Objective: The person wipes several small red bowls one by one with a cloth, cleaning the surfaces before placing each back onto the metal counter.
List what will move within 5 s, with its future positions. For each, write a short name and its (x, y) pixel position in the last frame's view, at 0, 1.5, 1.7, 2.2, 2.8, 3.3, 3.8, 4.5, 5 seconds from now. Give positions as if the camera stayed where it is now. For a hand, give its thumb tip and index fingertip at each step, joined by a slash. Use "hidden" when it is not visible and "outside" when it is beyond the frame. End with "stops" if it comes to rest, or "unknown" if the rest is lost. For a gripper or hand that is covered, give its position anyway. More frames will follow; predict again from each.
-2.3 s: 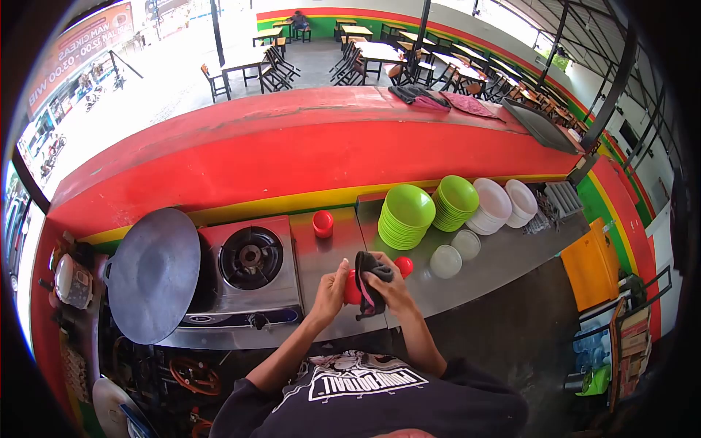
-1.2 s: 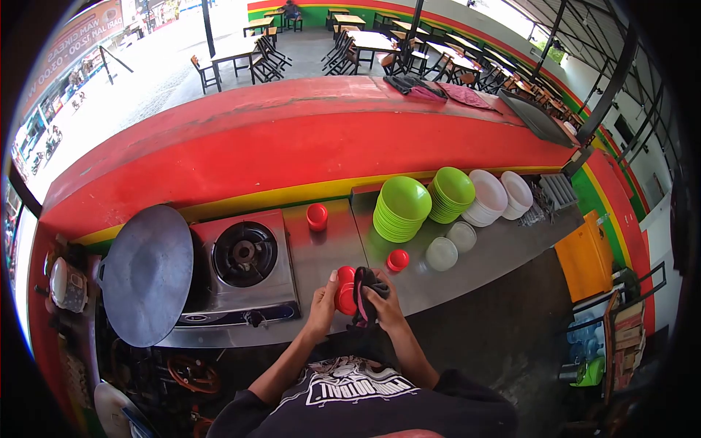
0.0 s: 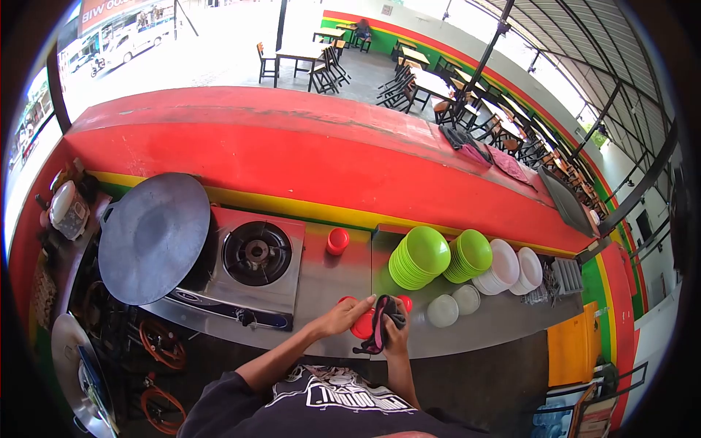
dark grey and pink cloth: (383, 322) (368, 326) (379, 331) (411, 321) (401, 347) (362, 342) (365, 335) (418, 334) (424, 339)
small red bowl: (364, 324) hidden hidden (385, 322) (379, 347) (337, 341) (347, 337) (408, 301) (411, 301)
left hand: (370, 298)/(370, 323) (365, 294)/(364, 311) (380, 290)/(382, 311) (394, 295)/(397, 315) (389, 327)/(382, 343) (334, 315)/(341, 347) (348, 337)/(346, 341) (409, 304)/(404, 304) (407, 312)/(412, 306)
right hand: (384, 312)/(388, 301) (355, 334)/(385, 300) (369, 339)/(391, 306) (406, 321)/(427, 299) (397, 342)/(415, 330) (358, 341)/(368, 316) (370, 322)/(367, 320) (435, 332)/(427, 329) (437, 336)/(431, 335)

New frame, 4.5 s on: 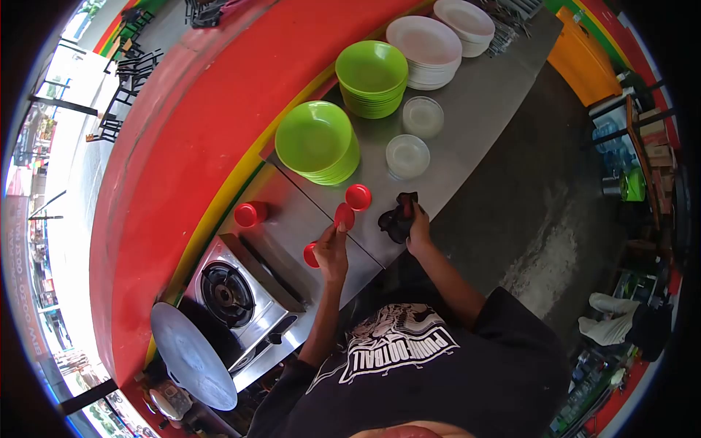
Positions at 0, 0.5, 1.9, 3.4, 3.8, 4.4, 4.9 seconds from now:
dark grey and pink cloth: (398, 219) (410, 212) (351, 276) (347, 305) (347, 309) (352, 317) (325, 325)
small red bowl: (344, 217) (358, 194) stops
small red bowl: (312, 254) (312, 254) (315, 254) (336, 312) (331, 309) (343, 305) (321, 295)
left hand: (343, 226)/(343, 223) (364, 208)/(363, 199) (321, 270)/(320, 263) (320, 315)/(330, 315) (314, 312)/(328, 317) (321, 304)/(337, 305) (307, 289)/(329, 280)
right hand: (413, 201)/(403, 201) (422, 196)/(415, 198) (356, 258)/(350, 260) (335, 295)/(329, 285) (336, 298)/(329, 283) (340, 308)/(333, 285) (325, 330)/(308, 300)

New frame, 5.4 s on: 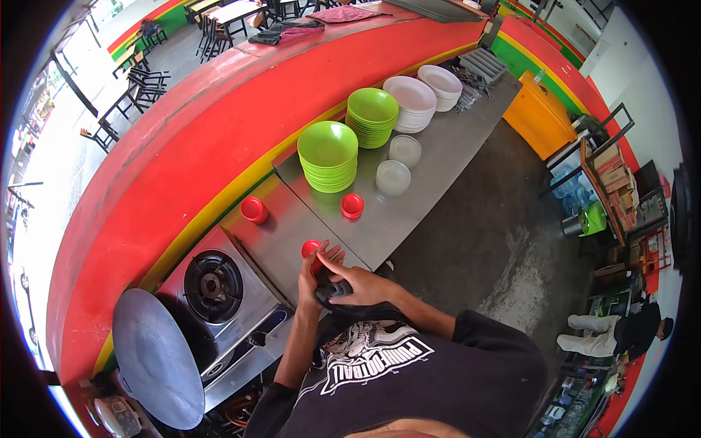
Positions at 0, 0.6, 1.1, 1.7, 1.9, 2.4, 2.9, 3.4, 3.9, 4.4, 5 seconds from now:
dark grey and pink cloth: (332, 289) (337, 258) (353, 265) (334, 284) (346, 300) (396, 343) (460, 382) (459, 365) (477, 344) (491, 353) (493, 342)
small red bowl: (318, 268) (313, 267) (338, 268) (317, 274) (341, 294) (403, 343) (460, 380) (439, 376) (464, 344) (468, 368) (479, 361)
left hand: (310, 251)/(326, 241) (301, 249)/(319, 238) (351, 256)/(343, 235) (300, 272)/(329, 253) (313, 287)/(340, 260) (375, 339)/(386, 307) (474, 372)/(475, 357) (422, 370)/(439, 371) (459, 355)/(460, 348) (471, 365)/(475, 356) (478, 365)/(479, 357)
right hand: (334, 304)/(322, 254) (331, 264)/(327, 234) (338, 271)/(351, 244) (343, 298)/(342, 266) (352, 315)/(346, 289) (400, 352)/(394, 335) (455, 372)/(443, 373) (466, 360)/(448, 351) (483, 339)/(481, 326) (497, 345)/(495, 338) (503, 330)/(492, 332)

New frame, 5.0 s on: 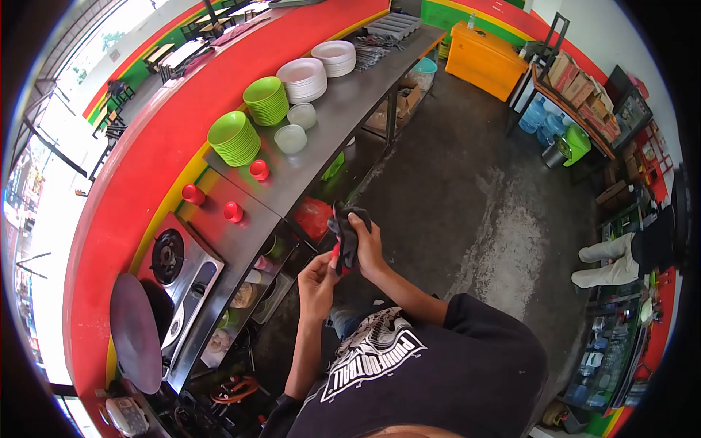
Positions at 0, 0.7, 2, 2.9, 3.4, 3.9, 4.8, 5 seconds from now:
dark grey and pink cloth: (347, 232) (387, 213) (366, 222) (359, 241) (315, 245) (276, 212) (269, 189) (269, 178)
small red bowl: (336, 257) (363, 234) (348, 244) (343, 258) (311, 269) (249, 222) (255, 169) (254, 163)
left hand: (334, 261)/(338, 253) (359, 241)/(363, 229) (350, 258)/(351, 259) (338, 258)/(345, 255) (300, 264)/(311, 264) (238, 225)/(247, 223) (256, 172)/(256, 169) (257, 167)/(257, 164)
right hand: (353, 214)/(342, 220) (404, 202)/(388, 191) (387, 211)/(371, 205) (369, 229)/(362, 225) (311, 236)/(311, 233) (272, 199)/(272, 202) (262, 168)/(265, 178) (260, 163)/(265, 171)

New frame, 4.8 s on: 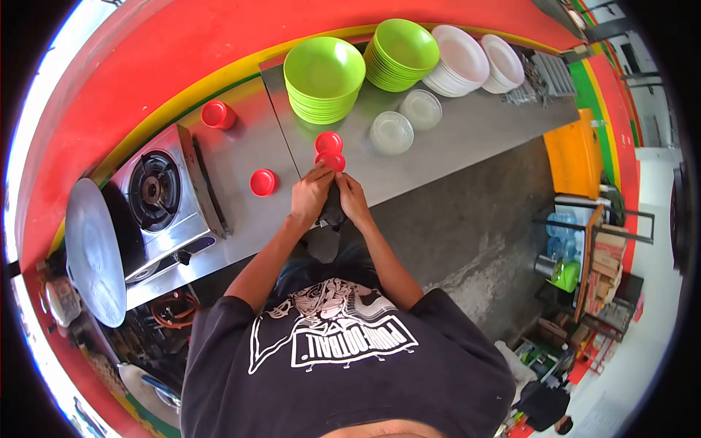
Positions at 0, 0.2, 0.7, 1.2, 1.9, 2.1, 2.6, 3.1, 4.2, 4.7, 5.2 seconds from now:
dark grey and pink cloth: (333, 208) (341, 190) (346, 182) (318, 190) (290, 189) (302, 196) (249, 219) (223, 231) (220, 269) (230, 262) (234, 267)
small red bowl: (330, 162) (331, 145) stops
small red bowl: (263, 182) (263, 182) (263, 182) (263, 182) (267, 179) (280, 192) (235, 230) (216, 236) (218, 277) (223, 278) (227, 272)
left hand: (330, 180)/(334, 174) (334, 165)/(336, 159) (337, 157)/(337, 150) (280, 185)/(267, 174) (257, 183)/(266, 183) (263, 195)/(281, 195) (221, 221)/(231, 233) (191, 227)/(209, 245) (199, 253)/(207, 269) (198, 252)/(220, 271) (200, 244)/(220, 268)
right hand: (340, 173)/(335, 182) (342, 159)/(338, 168) (342, 153)/(339, 161) (318, 164)/(317, 178) (308, 180)/(303, 172) (304, 184)/(306, 174) (247, 202)/(246, 202) (220, 211)/(217, 208) (208, 256)/(207, 249) (218, 250)/(215, 236) (224, 250)/(221, 244)

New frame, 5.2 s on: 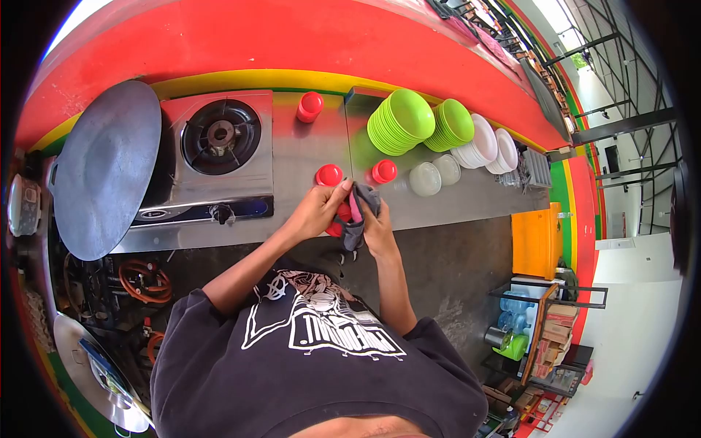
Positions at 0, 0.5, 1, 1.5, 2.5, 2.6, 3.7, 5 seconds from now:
dark grey and pink cloth: (359, 214) (365, 199) (360, 199) (336, 212) (384, 208) (375, 210) (353, 204) (356, 232)
small red bowl: (338, 220) (342, 205) (337, 210) (336, 204) (333, 191) (338, 193) (332, 188) (330, 237)
left hand: (345, 181)/(336, 213) (333, 173)/(333, 205) (332, 183)/(335, 200) (327, 191)/(340, 179) (318, 167)/(346, 174) (325, 171)/(350, 179) (320, 162)/(341, 170) (343, 197)/(343, 225)
right hand: (360, 195)/(354, 192) (362, 190)/(360, 184) (350, 202)/(357, 187) (330, 226)/(337, 183) (391, 207)/(394, 183) (373, 208)/(383, 184) (335, 213)/(358, 188) (345, 227)/(349, 214)

